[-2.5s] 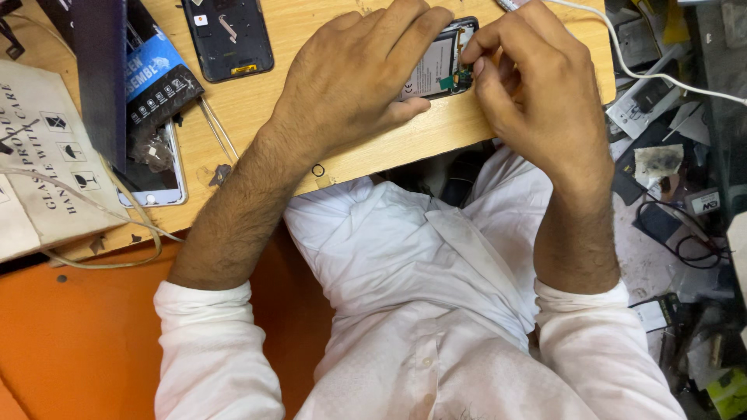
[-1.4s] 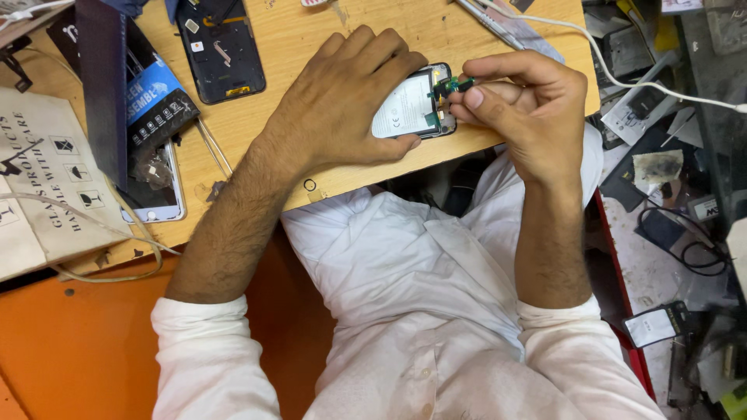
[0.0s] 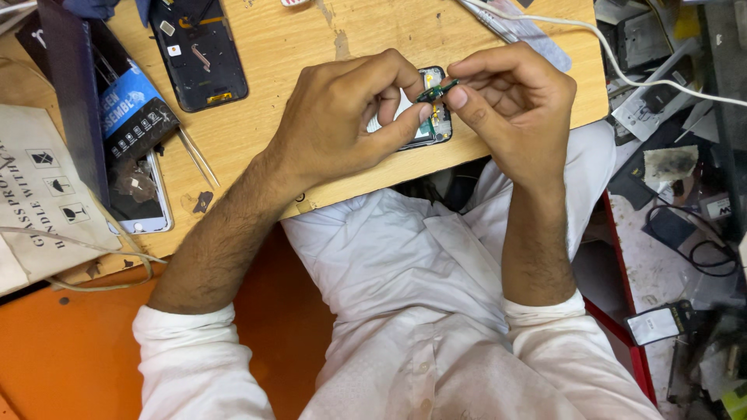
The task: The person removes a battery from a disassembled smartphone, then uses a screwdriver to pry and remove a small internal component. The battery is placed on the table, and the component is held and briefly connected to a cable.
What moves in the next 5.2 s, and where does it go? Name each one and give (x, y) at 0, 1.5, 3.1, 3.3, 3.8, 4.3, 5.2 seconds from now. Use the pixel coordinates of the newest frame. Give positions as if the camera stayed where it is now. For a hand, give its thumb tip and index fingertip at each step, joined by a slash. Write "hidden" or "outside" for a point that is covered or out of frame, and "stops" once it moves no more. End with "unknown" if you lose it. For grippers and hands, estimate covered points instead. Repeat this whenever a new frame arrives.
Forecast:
small green circuit board with black port: (437, 92) (482, 45) stops
small green circuit board: hidden hidden hidden outside (626, 245) (540, 205) (485, 136)
left hand: (425, 109)/(409, 93) (399, 76)/(401, 50) (328, 65)/(326, 15) (372, 73)/(371, 26) (429, 117)/(430, 72) (461, 144)/(453, 122) (473, 145)/(474, 118)
right hand: (455, 90)/(464, 71) (475, 90)/(489, 78) unknown

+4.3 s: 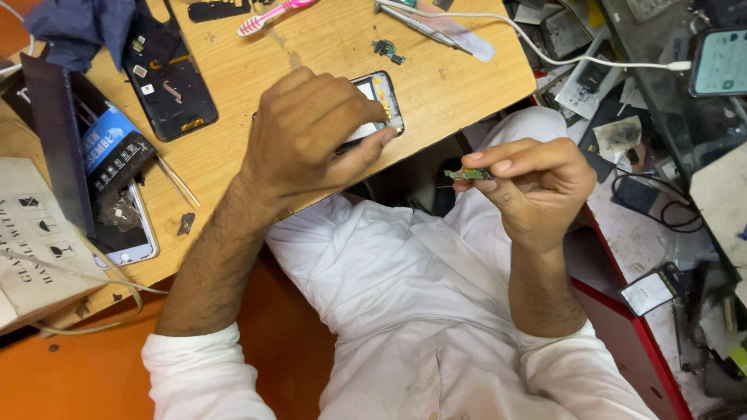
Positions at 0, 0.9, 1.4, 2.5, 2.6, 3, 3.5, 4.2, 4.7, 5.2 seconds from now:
small green circuit board: (469, 174) (406, 123) (417, 117) (419, 121) (436, 117) (447, 130) (427, 141) (644, 215) (638, 236) (644, 231)
white charging cable: (519, 33) (519, 33) (519, 33) (519, 33) (519, 33) (519, 33) (519, 33) (519, 33) (519, 33) (538, 4)
left hand: (388, 134)/(373, 115) (394, 131)/(383, 107) (397, 132)/(390, 111) (394, 132)/(389, 109) (395, 129)/(387, 106) (404, 140)/(392, 117) (404, 153)/(398, 136) (681, 103)/(699, 76) (702, 90)/(706, 69) (717, 88)/(727, 62)
right hand: (486, 176)/(509, 164) (427, 131)/(450, 107) (435, 121)/(442, 99) (436, 129)/(445, 109) (449, 125)/(462, 108) (462, 135)/(478, 120) (443, 143)/(457, 125) (653, 210)/(668, 196) (649, 237)/(660, 227) (655, 234)/(670, 222)

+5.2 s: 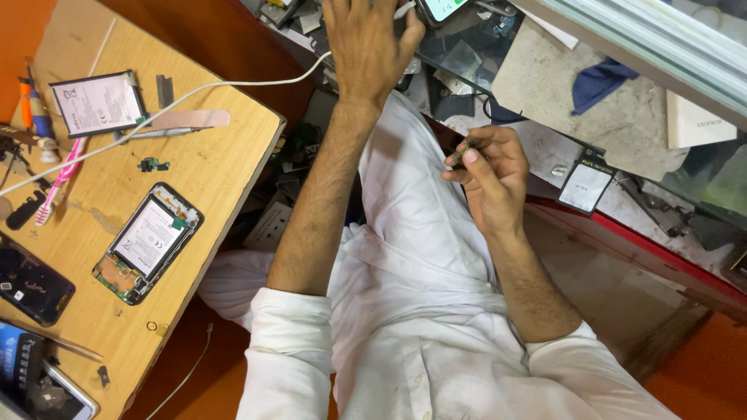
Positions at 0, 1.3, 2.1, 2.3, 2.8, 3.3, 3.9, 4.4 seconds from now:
small green circuit board: (460, 153) (371, 182) (358, 180) (349, 186) outside hidden hidden hidden
white charging cable: (216, 84) (160, 244) (162, 239) (162, 238) (140, 286) (133, 340) (135, 330) (135, 332)
left hand: (409, 7)/outside (344, 210)/(329, 204) (341, 207)/(333, 200) (337, 212)/(328, 206) (348, 379)/(339, 365) outside stops
right hand: (470, 150)/(474, 131) (378, 183)/(380, 164) (365, 187)/(364, 166) (358, 192)/(356, 170) (333, 392)/(345, 384) (401, 341)/(441, 361) (421, 312)/(449, 343) (412, 325)/(447, 351)

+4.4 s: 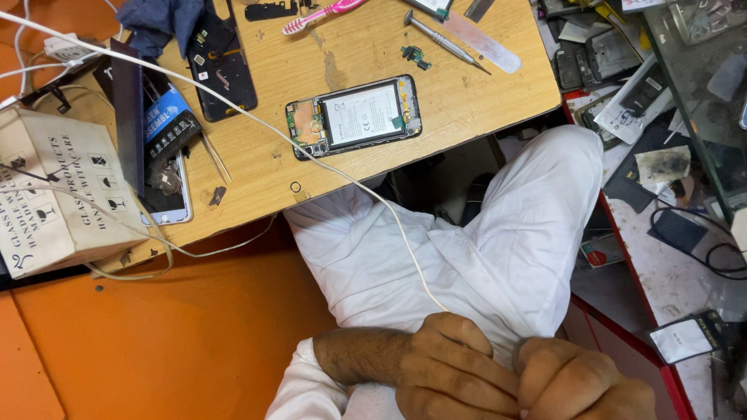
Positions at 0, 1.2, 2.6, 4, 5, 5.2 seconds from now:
small green circuit board with black port: (416, 57) (416, 57) (416, 57) (433, 82) (586, 161) (587, 156)
small green circuit board: hidden (626, 237) hidden hidden outside outside
white charging cable: (333, 170) (344, 181) (348, 192) (344, 231) (393, 222) (396, 212)
left hand: (477, 412)/(502, 419) (503, 259)/(505, 256) (494, 243)/(496, 250) (437, 90)/(448, 73) (605, 166)/(619, 152) (601, 154)/(610, 144)
right hand: (544, 367)/(560, 413) (628, 245)/(642, 238) outside (520, 226)/(514, 214) (590, 201)/(625, 195) (591, 192)/(629, 183)

